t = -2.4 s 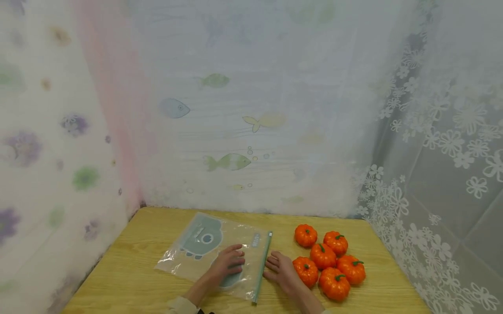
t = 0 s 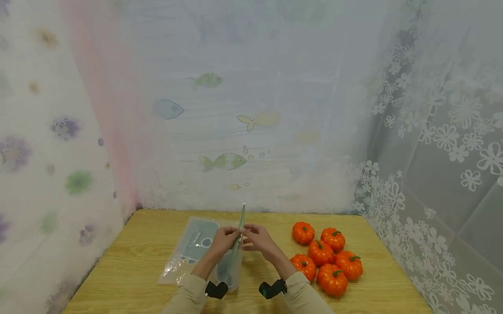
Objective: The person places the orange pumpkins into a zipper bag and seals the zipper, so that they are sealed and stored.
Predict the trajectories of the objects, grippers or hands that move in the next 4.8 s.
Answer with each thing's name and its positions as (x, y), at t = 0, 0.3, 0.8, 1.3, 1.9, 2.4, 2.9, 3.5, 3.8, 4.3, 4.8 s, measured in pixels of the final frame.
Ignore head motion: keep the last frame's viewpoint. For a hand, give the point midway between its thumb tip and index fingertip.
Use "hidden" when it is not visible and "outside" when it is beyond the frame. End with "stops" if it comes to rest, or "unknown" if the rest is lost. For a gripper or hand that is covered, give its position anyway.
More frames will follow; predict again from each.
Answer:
clear zipper bag with blue print: (206, 257) (211, 257) (216, 253) (222, 248) (224, 231) (225, 222) (225, 218) (228, 226) stops
left hand: (240, 231) (239, 228) (235, 222) (231, 212) (219, 199) (207, 194) (205, 191) (217, 197) stops
right hand: (240, 227) (240, 226) (245, 224) (248, 215) (254, 207) (261, 201) (261, 197) (257, 199) (254, 200) (260, 202) (269, 218)

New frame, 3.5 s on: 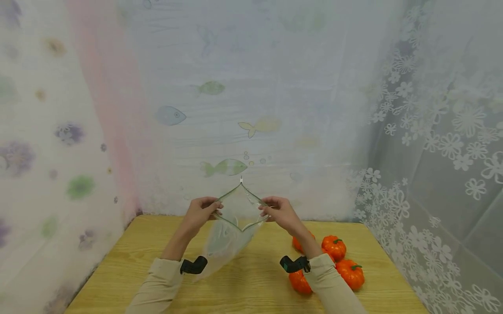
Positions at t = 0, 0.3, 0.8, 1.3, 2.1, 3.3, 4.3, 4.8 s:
orange pumpkin: (299, 281) (299, 281) (299, 281) (299, 281) (299, 281) (292, 279) (288, 273) (282, 271)
right hand: (259, 204) (256, 205) (262, 208) (271, 225) (288, 243) (293, 271) (284, 270) (280, 266)

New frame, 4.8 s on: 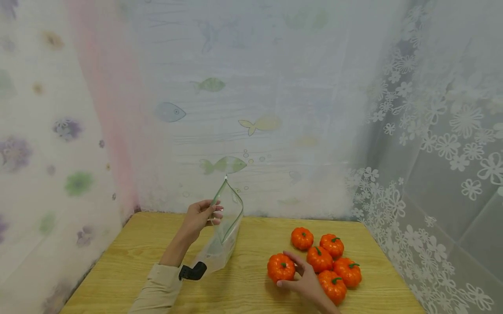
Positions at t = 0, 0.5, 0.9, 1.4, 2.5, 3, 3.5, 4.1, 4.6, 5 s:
orange pumpkin: (281, 269) (269, 268) (261, 269) (257, 266) (253, 229) (244, 210) (237, 198) (239, 204) (240, 208) (242, 212)
left hand: (216, 204) (216, 204) (215, 204) (215, 204) (221, 206) (225, 207) stops
right hand: (278, 263) (268, 263) (260, 264) (258, 258) (255, 224) (247, 206) (238, 193) (238, 200) (240, 204) (240, 207)

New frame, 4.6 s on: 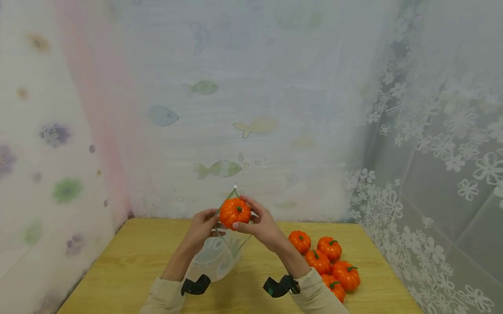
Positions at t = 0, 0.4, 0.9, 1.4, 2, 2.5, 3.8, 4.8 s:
orange pumpkin: (235, 214) (236, 217) (235, 222) (239, 222) (243, 228) (240, 231) (200, 259) (194, 259)
right hand: (235, 209) (235, 212) (233, 218) (236, 218) (239, 224) (236, 231) (243, 220) (285, 225)

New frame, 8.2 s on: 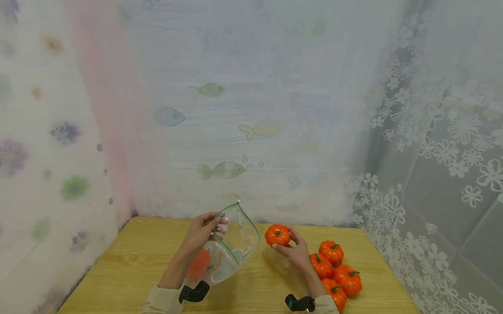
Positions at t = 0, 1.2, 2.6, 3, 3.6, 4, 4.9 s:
orange pumpkin: (277, 236) (272, 237) (249, 235) (238, 238) (240, 235) (241, 241) (238, 247)
right hand: (277, 235) (273, 236) (250, 233) (240, 235) (240, 233) (240, 239) (235, 244)

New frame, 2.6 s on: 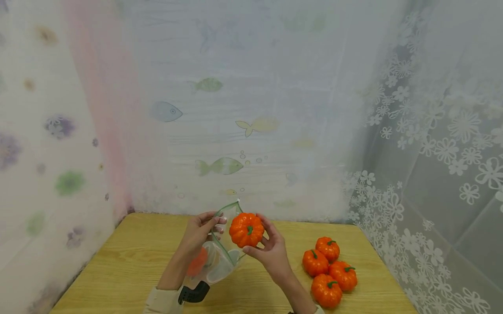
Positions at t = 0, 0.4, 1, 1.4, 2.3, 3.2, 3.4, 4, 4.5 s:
orange pumpkin: (246, 230) (236, 234) (237, 231) (238, 236) (235, 243) (235, 241) (235, 242) (233, 241) (231, 239)
right hand: (247, 228) (237, 230) (237, 228) (237, 234) (232, 240) (233, 241) (232, 241) (230, 240) (227, 238)

